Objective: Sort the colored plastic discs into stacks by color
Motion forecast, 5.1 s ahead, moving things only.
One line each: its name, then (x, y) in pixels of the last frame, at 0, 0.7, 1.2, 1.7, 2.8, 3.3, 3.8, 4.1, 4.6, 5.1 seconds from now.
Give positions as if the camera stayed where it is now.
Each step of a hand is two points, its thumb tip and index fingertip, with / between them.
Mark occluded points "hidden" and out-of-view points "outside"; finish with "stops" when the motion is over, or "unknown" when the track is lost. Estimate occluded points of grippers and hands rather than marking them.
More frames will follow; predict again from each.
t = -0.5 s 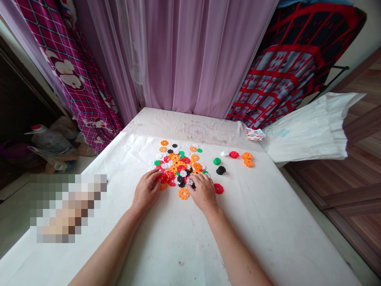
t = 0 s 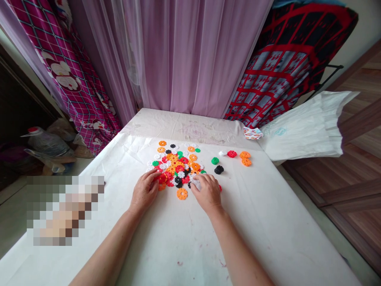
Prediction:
white plastic disc: (196, 183) (198, 191) (198, 191) hidden hidden hidden hidden hidden hidden hidden
white plastic disc: hidden (208, 176) (208, 181) (199, 192) stops
black plastic disc: hidden hidden hidden hidden (208, 174) (220, 167) stops
green plastic disc: (204, 172) (204, 172) (204, 172) (204, 172) (204, 172) (204, 172) (203, 173) (204, 172) (220, 157) (215, 160)
right hand: (194, 183)/(193, 180) (208, 178)/(207, 175) (206, 181)/(206, 177) (200, 193)/(198, 191) (208, 177)/(208, 174) (221, 169)/(221, 167) (206, 174)/(205, 172) (204, 174)/(203, 171) (221, 159)/(220, 157) (217, 159)/(216, 156)

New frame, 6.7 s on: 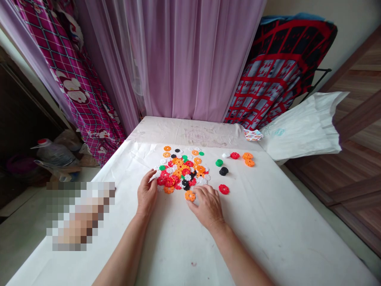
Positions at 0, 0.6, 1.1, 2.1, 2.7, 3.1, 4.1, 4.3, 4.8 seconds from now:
orange plastic disc: (190, 195) (191, 203) (235, 188) hidden (236, 186) stops
right hand: (190, 199)/(191, 194) (191, 206)/(192, 200) (234, 189)/(237, 188) (217, 190)/(221, 187) (217, 192)/(212, 185) (217, 187)/(212, 182) (209, 193)/(207, 190) (207, 193)/(205, 191) (206, 190)/(206, 186)

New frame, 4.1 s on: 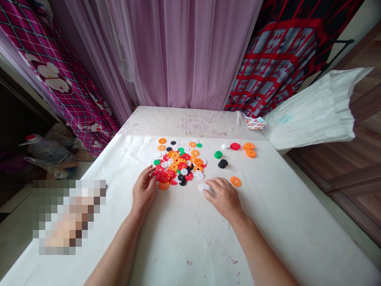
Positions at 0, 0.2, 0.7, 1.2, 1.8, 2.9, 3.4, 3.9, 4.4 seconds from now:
white plastic disc: (199, 175) (199, 175) (199, 175) (200, 175) (211, 181) (203, 187) (202, 187) (201, 188) hidden
white plastic disc: hidden hidden hidden hidden hidden hidden (200, 174) (207, 185) (202, 186)
right hand: (206, 188)/(204, 184) (204, 187)/(203, 185) (204, 184)/(203, 180) (198, 177)/(202, 173) (210, 185)/(209, 178) (202, 186)/(200, 180) (199, 176)/(199, 173) (205, 188)/(205, 184) (203, 189)/(202, 184)

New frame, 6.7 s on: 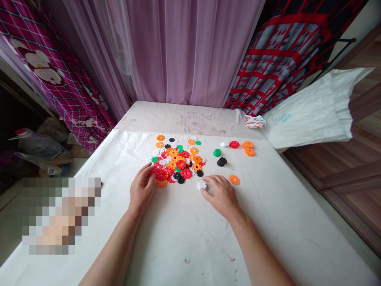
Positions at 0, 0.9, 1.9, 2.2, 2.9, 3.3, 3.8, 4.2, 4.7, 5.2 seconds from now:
white plastic disc: hidden hidden (205, 169) (204, 183) (202, 185) stops
red plastic disc: hidden hidden (194, 176) (194, 176) (194, 176) (194, 176) (192, 173) (219, 175) (216, 181) (216, 181)
right hand: (205, 186)/(202, 181) (176, 183)/(176, 176) (205, 171)/(202, 168) (207, 185)/(203, 181) (203, 188)/(198, 182) (195, 178)/(194, 176) (190, 175)/(190, 172) (222, 174)/(222, 173) (222, 180)/(220, 180) (214, 184)/(212, 177)

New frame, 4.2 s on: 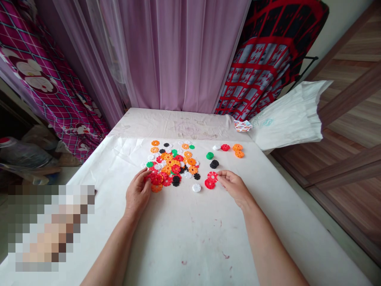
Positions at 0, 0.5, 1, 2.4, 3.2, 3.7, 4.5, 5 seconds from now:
red plastic disc: (213, 176) (209, 183) (210, 183) (208, 184) hidden hidden hidden hidden
black plastic disc: (197, 176) (197, 176) (197, 176) (197, 176) (197, 176) (198, 175) (216, 161) (215, 163)
right hand: (215, 176)/(215, 175) (215, 182)/(214, 182) (208, 186)/(206, 180) (213, 181)/(212, 175) (214, 180)/(210, 178) (198, 177)/(198, 175) (219, 160)/(217, 161) (220, 159)/(217, 160)

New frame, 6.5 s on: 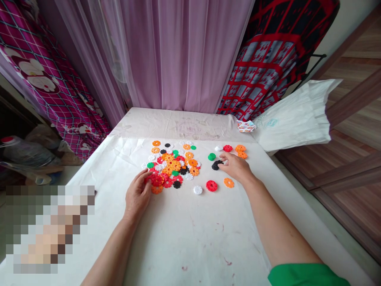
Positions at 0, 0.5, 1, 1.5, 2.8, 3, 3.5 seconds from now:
black plastic disc: (177, 184) (177, 184) (177, 183) (220, 163) (216, 164) stops
right hand: (220, 164)/(219, 159) (192, 178)/(189, 178) (177, 185)/(177, 183) (222, 164)/(223, 160) (192, 169)/(185, 170) (181, 170)/(171, 168) (187, 172)/(183, 171)

